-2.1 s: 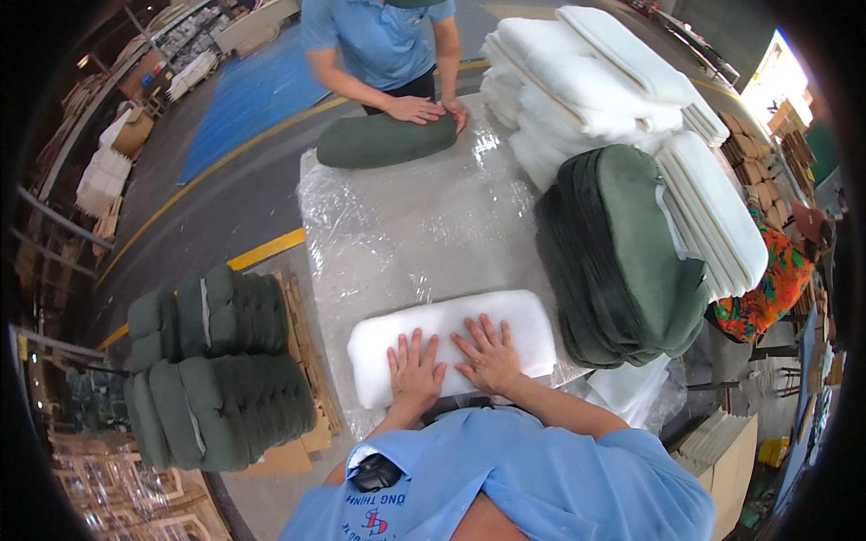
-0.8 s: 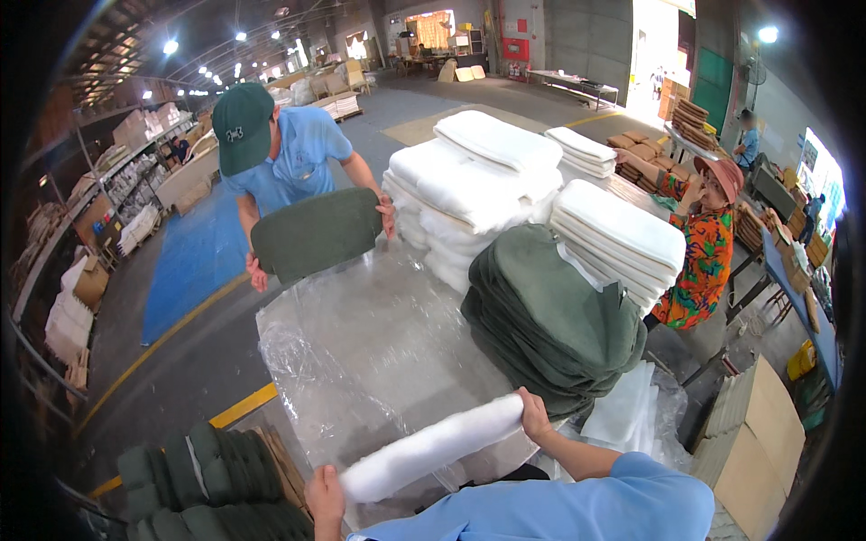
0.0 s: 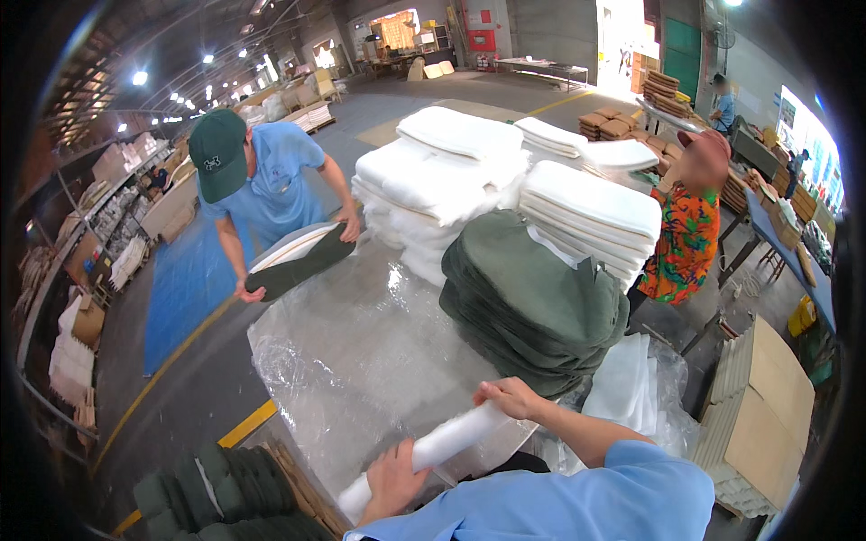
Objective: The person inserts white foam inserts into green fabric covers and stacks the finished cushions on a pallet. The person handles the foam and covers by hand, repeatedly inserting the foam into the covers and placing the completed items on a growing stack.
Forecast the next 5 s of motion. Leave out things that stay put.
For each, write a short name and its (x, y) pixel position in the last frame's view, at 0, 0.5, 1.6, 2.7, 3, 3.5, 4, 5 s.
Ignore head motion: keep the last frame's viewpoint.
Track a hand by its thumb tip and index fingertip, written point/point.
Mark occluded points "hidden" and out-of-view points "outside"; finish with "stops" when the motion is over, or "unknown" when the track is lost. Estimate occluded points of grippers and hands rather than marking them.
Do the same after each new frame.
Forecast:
white foam insert: (433, 449) (435, 444) (429, 450) (432, 444) (416, 436) (419, 437) (425, 433) (433, 439)
left hand: (429, 467)/(411, 443) (429, 464)/(409, 443) (346, 443)/(318, 434) (335, 459)/(343, 467) (309, 459)/(324, 456) (324, 434)/(319, 428) (437, 442)/(418, 414) (439, 454)/(426, 433)
right hand: (477, 388)/(476, 403) (509, 368)/(504, 368) (513, 387)/(512, 384) (478, 377)/(480, 385) (501, 361)/(487, 378) (501, 375)/(488, 393) (505, 328)/(504, 315) (504, 297)/(506, 279)

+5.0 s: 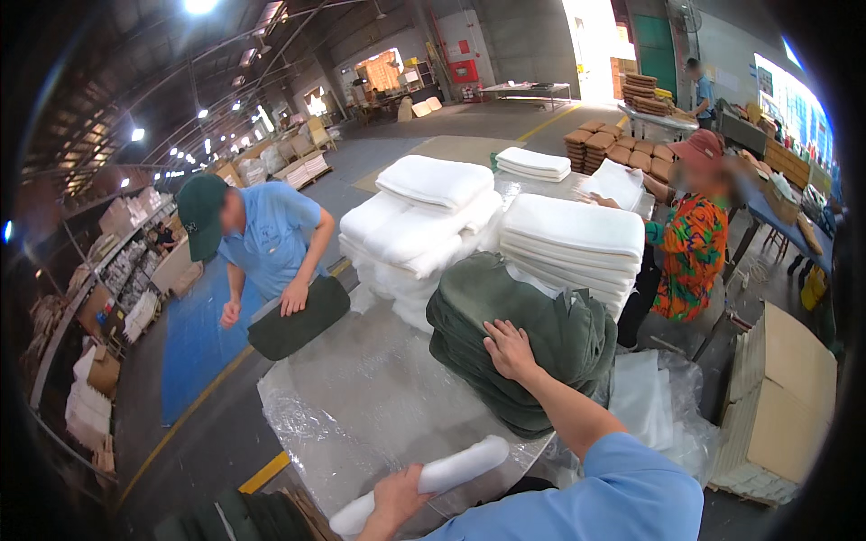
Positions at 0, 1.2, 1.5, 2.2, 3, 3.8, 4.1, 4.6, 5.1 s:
white foam insert: (428, 479) (437, 488) (440, 489) (438, 497) stops
green fabric cover: (521, 308) (521, 308) (521, 308) (521, 308) (380, 374) (339, 439) (359, 447) (360, 445) (377, 444)
left hand: (434, 492)/(421, 473) (422, 499)/(424, 481) (430, 505)/(425, 483) (449, 512)/(441, 485) (340, 466)/(343, 445) (295, 480)/(302, 464) (313, 475)/(339, 455) (313, 499)/(342, 461) (321, 455)/(352, 433)
right hand: (486, 340)/(488, 321) (467, 357)/(476, 326) (467, 364)/(473, 331) (474, 366)/(476, 325) (402, 378)/(393, 361) (389, 396)/(384, 397) (404, 404)/(392, 397) (407, 385)/(397, 386) (408, 384)/(399, 381)

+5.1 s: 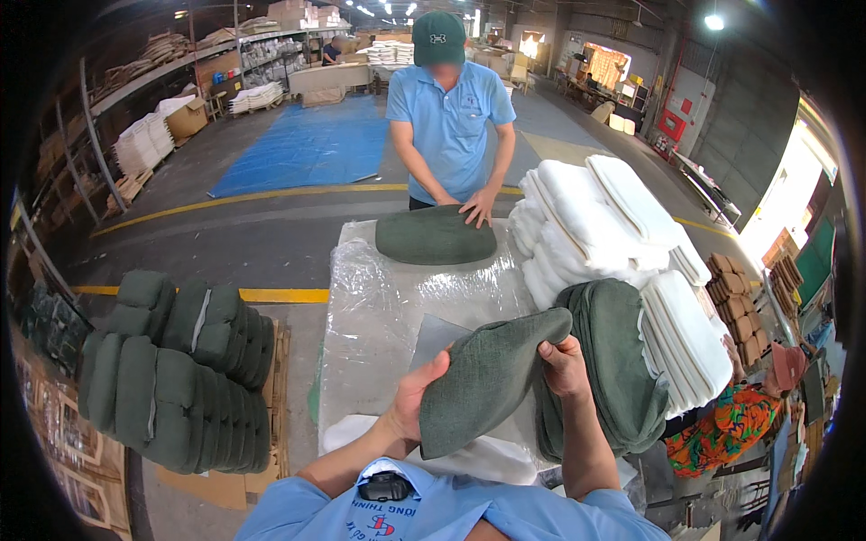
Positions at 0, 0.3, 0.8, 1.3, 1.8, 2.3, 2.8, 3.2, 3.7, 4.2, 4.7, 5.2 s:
white foam insert: (440, 460) (440, 460) (440, 460) (440, 460) (440, 460) (440, 460) (449, 448) (428, 457) (413, 446) (418, 449) (425, 456) (441, 456)
green fabric cover: (487, 376) (498, 376) (524, 376) (497, 368) (495, 359) (487, 357) (430, 374) (432, 384) (428, 369) (442, 375) (427, 373) (482, 355)
left hand: (437, 351)/(480, 351) (469, 365)/(497, 354) (496, 392)/(519, 380) (487, 363)/(496, 348) (458, 339)/(483, 336) (460, 349)/(481, 339) (400, 398)/(402, 386) (398, 408)/(402, 406) (402, 386)/(407, 383) (420, 399)/(417, 411) (396, 378)/(403, 369) (470, 345)/(495, 340)
right hand: (540, 344)/(533, 335) (547, 339)/(540, 330) (557, 323)/(553, 316) (500, 378)/(509, 369) (506, 372)/(513, 375) (501, 374)/(508, 374) (502, 491)/(497, 453) (498, 476)/(492, 453) (500, 466)/(493, 444) (503, 470)/(498, 447) (501, 480)/(498, 457) (559, 355)/(554, 324)

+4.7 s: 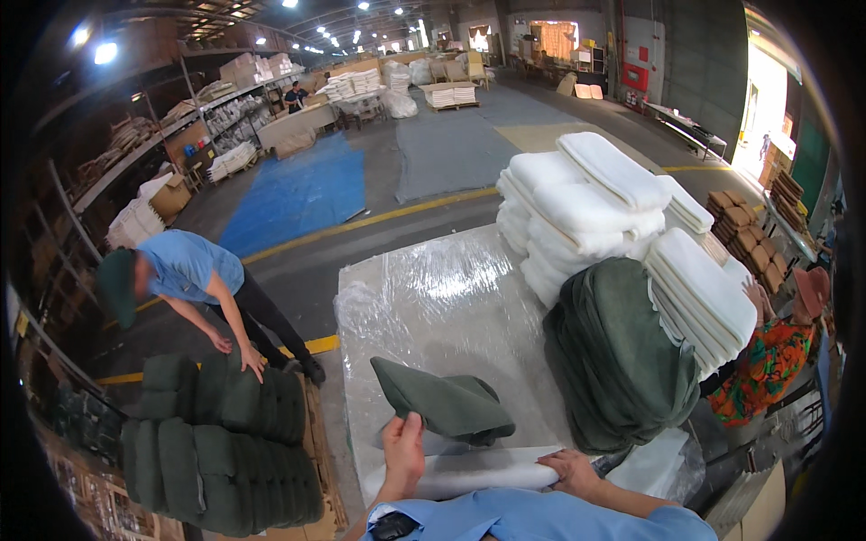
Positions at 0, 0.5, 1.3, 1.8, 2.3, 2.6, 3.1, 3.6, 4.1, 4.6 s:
green fabric cover: (444, 402) (484, 381) (512, 395) (519, 402) (501, 416) (497, 417) (499, 427) (470, 440) (432, 462) (441, 459)
left hand: (414, 414)/(419, 404) (464, 377)/(489, 365) (474, 409)/(504, 385) (444, 428)/(465, 410) (425, 435)/(440, 431) (418, 433)/(429, 434) (409, 432)/(424, 429) (411, 469)/(423, 450) (369, 485)/(377, 480) (399, 483)/(389, 472)
right hand: (542, 485)/(535, 464) (566, 358)/(556, 326) (552, 334)/(546, 323) (611, 376)/(616, 361) (444, 387)/(446, 392) (428, 399)/(431, 403) (431, 416)/(435, 420) (403, 442)/(407, 442) (362, 466)/(367, 465) (375, 459)/(367, 455)

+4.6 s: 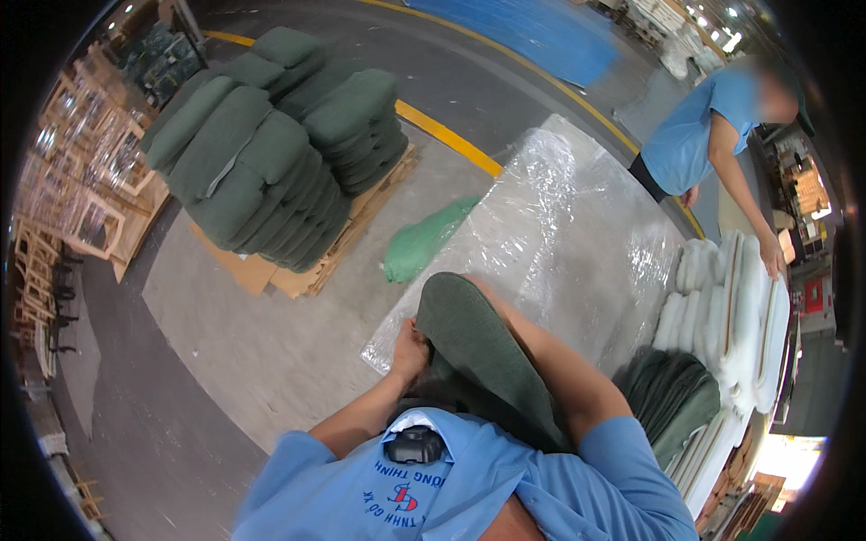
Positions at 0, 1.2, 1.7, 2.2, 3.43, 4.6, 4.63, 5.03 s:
white foam insert: (486, 396) (486, 396) (523, 420) (560, 443) (557, 481) stops
green fabric cover: (484, 358) (529, 358) (526, 361) (520, 339) (489, 358) (502, 412) (503, 412) (510, 459)
left hand: (423, 334)/(425, 317) (433, 334)/(437, 325) (434, 327)/(442, 324) (443, 327)/(448, 318) (404, 327)/(407, 321) (549, 373)/(555, 361) (549, 385)/(557, 372) (512, 497)/(531, 464)
right hand: (441, 306)/(433, 291) (612, 422)/(617, 426) (598, 448)/(608, 443) (595, 453)/(576, 438) (512, 453)/(503, 434) (514, 452)/(507, 447) (513, 451)/(505, 447) (519, 447)/(514, 444)

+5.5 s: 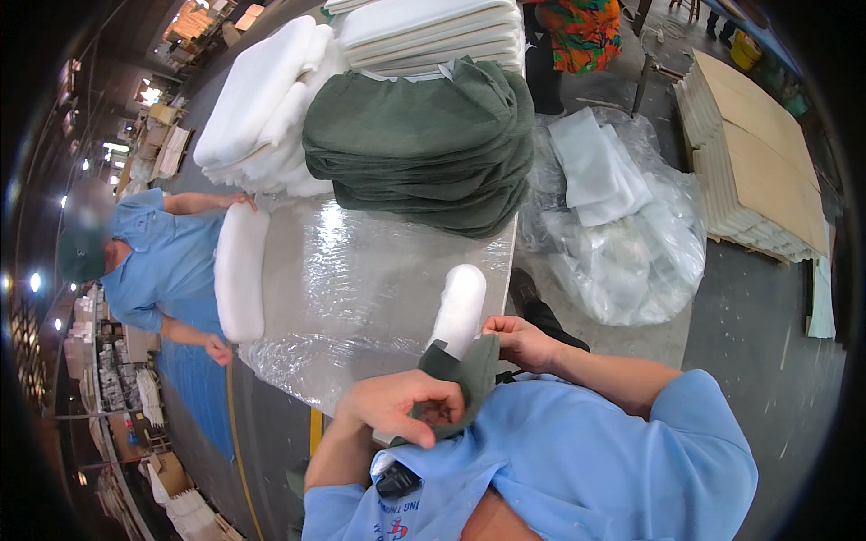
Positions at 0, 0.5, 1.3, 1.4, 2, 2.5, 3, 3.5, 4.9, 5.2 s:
green fabric cover: (467, 381) (485, 380) (447, 380) (445, 384) (443, 384) (442, 392) (436, 399) (428, 405) (432, 409) (435, 404)
left hand: (446, 447)/(446, 422) (455, 441)/(460, 432) (459, 319)/(456, 311) (464, 326)/(456, 314) (481, 349)/(458, 336) (483, 352)/(471, 351) (472, 350)/(464, 348) (470, 356)/(459, 362) (486, 352)/(471, 353) (489, 345)/(466, 349)
right hand: (481, 334)/(481, 340) (480, 329)/(478, 333) (483, 327)/(482, 329) (483, 328)/(486, 326) (468, 327)/(472, 321) (481, 331)/(480, 323) (484, 343)/(481, 344) (481, 350)/(480, 342) (481, 345)/(470, 345) (482, 347)/(477, 352)

